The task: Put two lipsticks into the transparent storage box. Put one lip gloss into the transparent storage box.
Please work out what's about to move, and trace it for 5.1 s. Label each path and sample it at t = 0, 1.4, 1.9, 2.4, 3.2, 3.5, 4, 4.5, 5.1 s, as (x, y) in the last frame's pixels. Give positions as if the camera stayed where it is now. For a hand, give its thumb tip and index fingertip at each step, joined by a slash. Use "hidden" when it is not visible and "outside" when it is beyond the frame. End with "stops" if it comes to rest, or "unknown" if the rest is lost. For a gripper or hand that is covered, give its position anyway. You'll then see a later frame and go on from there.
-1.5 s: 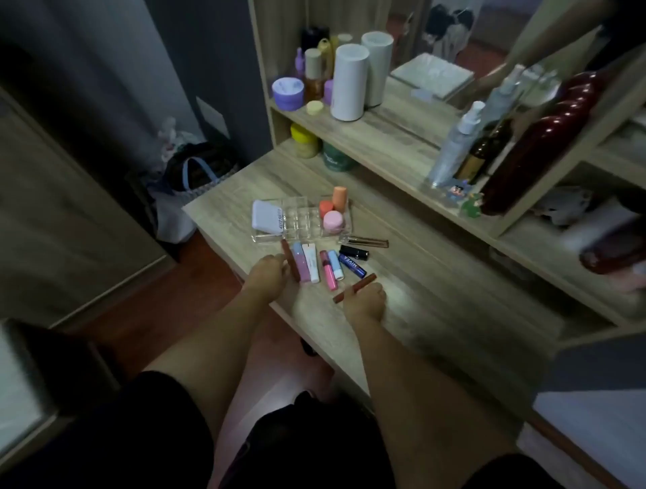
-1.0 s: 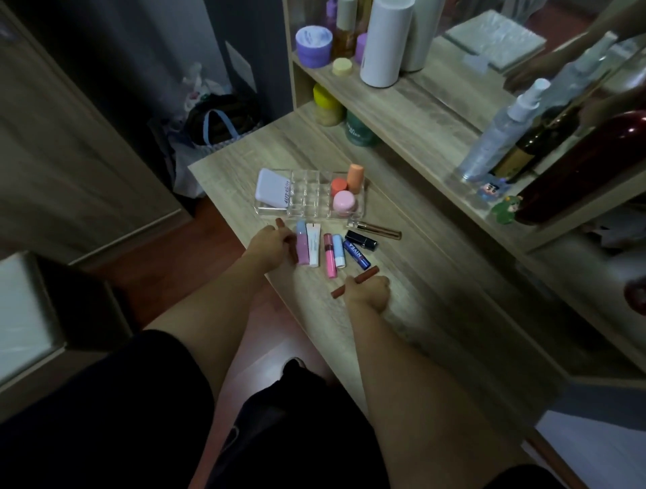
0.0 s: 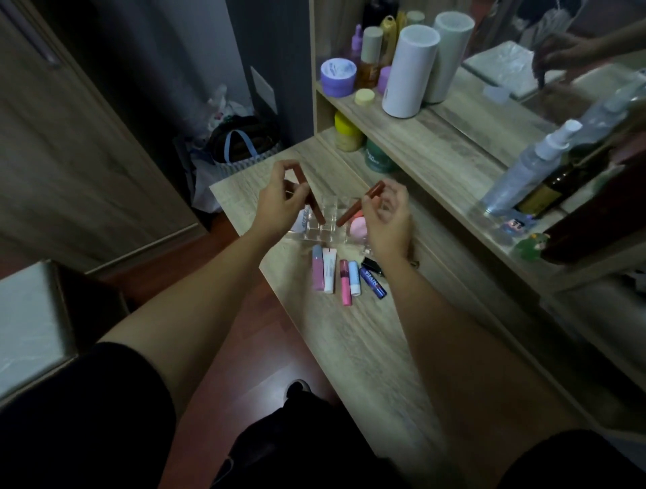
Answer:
slim brown lipstick: (359, 204) (330, 190) (328, 193) stops
purple lip gloss with blue cap: (318, 268) (318, 268) (318, 268) (318, 268) (312, 251) (312, 204) (308, 198) (314, 202) (313, 204)
gold lip gloss with silver cap: (388, 255) (388, 255) (388, 255) (388, 255) (390, 246) (369, 197) (350, 184) (343, 195) (344, 195)
left hand: (303, 183)/(301, 166) (312, 186)/(313, 177) (313, 190)/(312, 174) (316, 243)/(316, 240) (309, 243)/(316, 229) (308, 187)/(309, 184) (305, 197)/(305, 187) (313, 205)/(314, 195) (309, 209)/(299, 198)
right hand: (365, 199)/(378, 182) (332, 195)/(328, 181) (329, 196)/(330, 174) (370, 231)/(370, 224) (390, 252)/(388, 240) (363, 202)/(372, 181) (349, 186)/(350, 175) (343, 196)/(345, 183) (348, 207)/(352, 190)

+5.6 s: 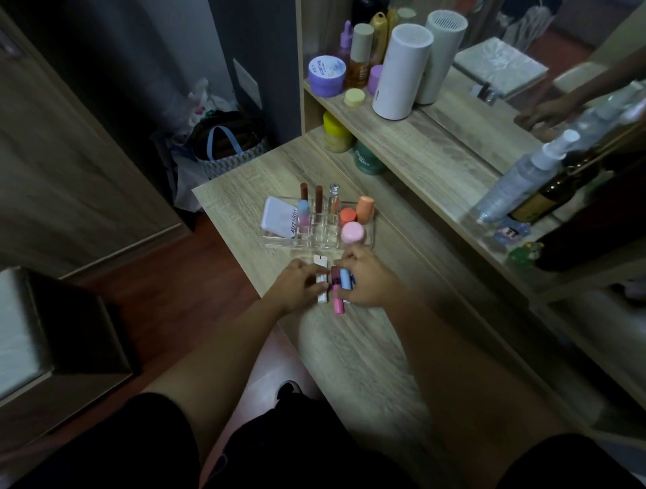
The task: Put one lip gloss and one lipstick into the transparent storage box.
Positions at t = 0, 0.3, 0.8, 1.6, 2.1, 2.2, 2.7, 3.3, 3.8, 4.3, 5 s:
white lip gloss tube: (321, 278) (304, 283) (300, 279) (299, 279) (301, 243) (306, 233) hidden hidden hidden (319, 214) (319, 211)
pink lip gloss with dark cap: (337, 290) (336, 290) (336, 286) (333, 278) (343, 240) (350, 228) (343, 213) (336, 218) (333, 217) (331, 212) (331, 212)
left hand: (323, 287)/(325, 271) (312, 283)/(305, 276) (307, 283)/(291, 264) (306, 281)/(293, 266) (304, 242)/(302, 223) (304, 220)/(306, 214) (319, 202)/(320, 200) (317, 206)/(318, 206) (318, 208)/(317, 208) (318, 200)/(317, 196) (333, 275)/(340, 269)
right hand: (336, 291)/(340, 275) (330, 298)/(337, 269) (326, 298)/(332, 267) (327, 278)/(318, 253) (340, 235)/(344, 213) (351, 223)/(357, 203) (344, 217)/(348, 201) (338, 220)/(342, 203) (334, 222)/(338, 205) (341, 224)/(345, 207) (365, 298)/(369, 290)

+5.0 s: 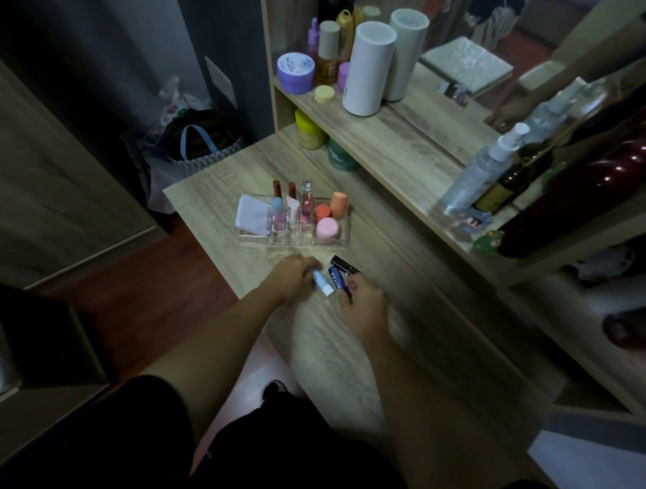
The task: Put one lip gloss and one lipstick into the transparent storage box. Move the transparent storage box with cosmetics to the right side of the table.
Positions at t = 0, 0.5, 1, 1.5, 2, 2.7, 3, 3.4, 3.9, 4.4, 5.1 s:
light blue lip balm: (322, 282) (283, 273) (262, 210) (274, 223) stops
dark blue Nivea lip balm: (339, 281) (320, 263) (300, 219) (294, 223) stops
black lipstick: (345, 266) (345, 266) (345, 266) (345, 266) (345, 266) (339, 262) (321, 237) (314, 215) (307, 228) stops
left hand: (309, 271)/(316, 265) (285, 266)/(282, 252) (267, 218)/(264, 209) (278, 228)/(274, 221) (279, 232)/(275, 225) (298, 285)/(290, 260) (299, 288)/(290, 262) (298, 288)/(290, 262) (299, 288)/(290, 261) (288, 276)/(281, 259) (245, 239)/(241, 214)
right hand: (341, 292)/(345, 284) (310, 277)/(314, 266) (296, 230)/(297, 223) (291, 235)/(292, 226) (294, 238)/(297, 224) (340, 268)/(345, 252) (320, 242)/(327, 229) (315, 226)/(321, 210) (310, 235)/(311, 220) (310, 235)/(314, 216) (317, 232)/(324, 218)

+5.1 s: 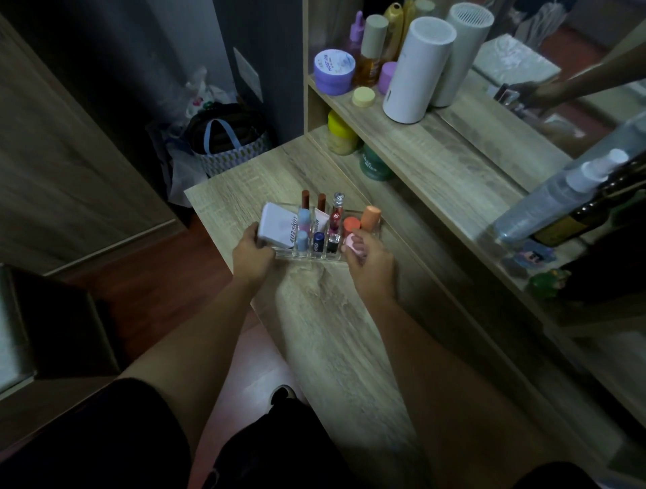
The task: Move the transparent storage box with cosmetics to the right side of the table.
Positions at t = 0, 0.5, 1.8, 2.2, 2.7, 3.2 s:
slim brown lipstick: (306, 201) (306, 201) (454, 302) (494, 339) (501, 331) (502, 331)
slim brown lipstick: (321, 204) (322, 203) (469, 317) (508, 358) (514, 349) (513, 346)
purple lip gloss with blue cap: (304, 220) (304, 219) (436, 315) (471, 349) (477, 341) (480, 342)
gold lip gloss with silver cap: (338, 204) (338, 203) (489, 330) (527, 375) (532, 366) (530, 361)
white lip gloss tube: (321, 221) (321, 220) (454, 330) (489, 369) (497, 360) (496, 358)
pink lip gloss with dark cap: (335, 222) (336, 221) (470, 344) (504, 386) (511, 376) (510, 373)
light blue lip balm: (302, 241) (301, 241) (418, 331) (450, 363) (458, 354) (461, 356)
dark blue Nivea lip balm: (318, 242) (318, 242) (434, 345) (465, 381) (473, 373) (475, 373)
black lipstick: (333, 244) (333, 244) (449, 360) (481, 397) (489, 389) (488, 389)
transparent storage box: (319, 235) (319, 234) (443, 341) (476, 378) (485, 368) (486, 368)
left hand: (267, 251)/(264, 223) (275, 247)/(270, 219) (388, 312)/(399, 286) (424, 342)/(440, 317) (438, 342)/(454, 313) (432, 340)/(433, 288)
right hand: (346, 249)/(354, 234) (341, 268)/(380, 228) (450, 385)/(524, 379) (473, 423)/(542, 427) (479, 413)/(540, 416) (477, 425)/(552, 425)

